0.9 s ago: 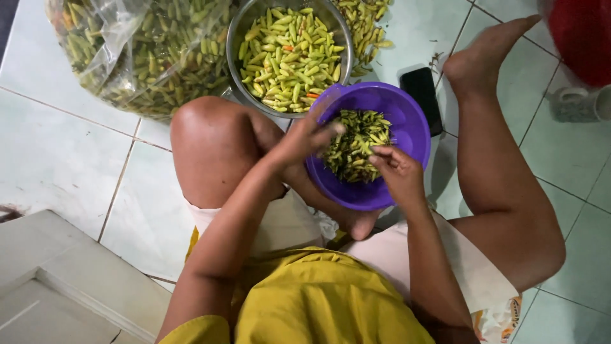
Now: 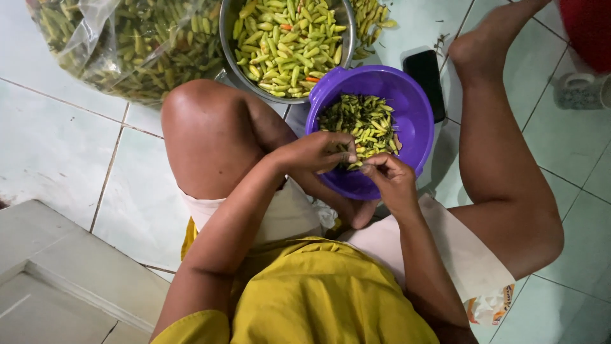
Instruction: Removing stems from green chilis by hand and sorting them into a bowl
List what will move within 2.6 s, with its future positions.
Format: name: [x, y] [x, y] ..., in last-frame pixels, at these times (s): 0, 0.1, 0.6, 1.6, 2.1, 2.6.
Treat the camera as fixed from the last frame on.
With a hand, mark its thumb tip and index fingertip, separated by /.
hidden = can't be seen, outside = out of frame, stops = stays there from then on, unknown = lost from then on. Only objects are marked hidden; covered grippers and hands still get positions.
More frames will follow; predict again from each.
small green chili: hidden hidden hidden [384, 130] [366, 143] [360, 153]
left hand: [351, 155]/[358, 154] [352, 158]/[355, 161] [348, 155]/[341, 163] [315, 78]/[304, 44] [357, 135]/[364, 120] [356, 147]/[353, 150]
right hand: [364, 166]/[366, 165] [362, 166]/[364, 166] [373, 174]/[373, 175] [386, 135]/[388, 125] [371, 148]/[371, 142] [366, 156]/[367, 153]

